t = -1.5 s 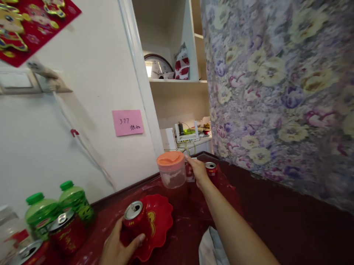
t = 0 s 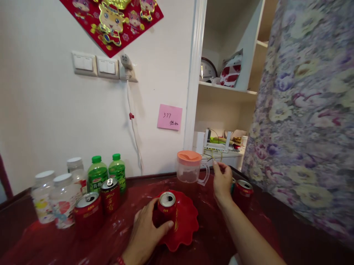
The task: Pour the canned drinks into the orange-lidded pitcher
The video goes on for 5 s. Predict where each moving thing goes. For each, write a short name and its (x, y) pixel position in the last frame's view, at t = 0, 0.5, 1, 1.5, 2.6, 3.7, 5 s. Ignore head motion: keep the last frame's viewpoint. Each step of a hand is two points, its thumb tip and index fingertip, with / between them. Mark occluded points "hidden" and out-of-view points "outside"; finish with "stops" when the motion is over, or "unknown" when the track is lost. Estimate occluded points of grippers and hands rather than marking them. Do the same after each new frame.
red drink can: (167, 211) (167, 212) (168, 208) (219, 203) (213, 181) (215, 177) (217, 180)
red drink can: (89, 215) (89, 215) (89, 215) (89, 215) (89, 215) (89, 215) (81, 225)
left hand: (167, 218)/(160, 199) (139, 188)/(140, 184) (134, 182)/(137, 180) (137, 182)/(137, 179) (141, 185)/(140, 182) (144, 186)/(142, 184) unknown

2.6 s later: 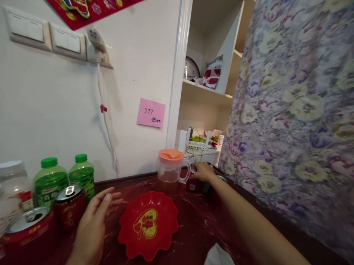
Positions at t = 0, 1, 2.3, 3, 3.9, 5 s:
red drink can: (32, 238) (32, 238) (22, 256) (105, 205) (147, 215) (147, 215)
right hand: (192, 173)/(194, 168) (194, 166)/(200, 163) outside/(13, 219) (92, 219)/(94, 181) (171, 177)/(173, 171) (188, 158)/(190, 171)

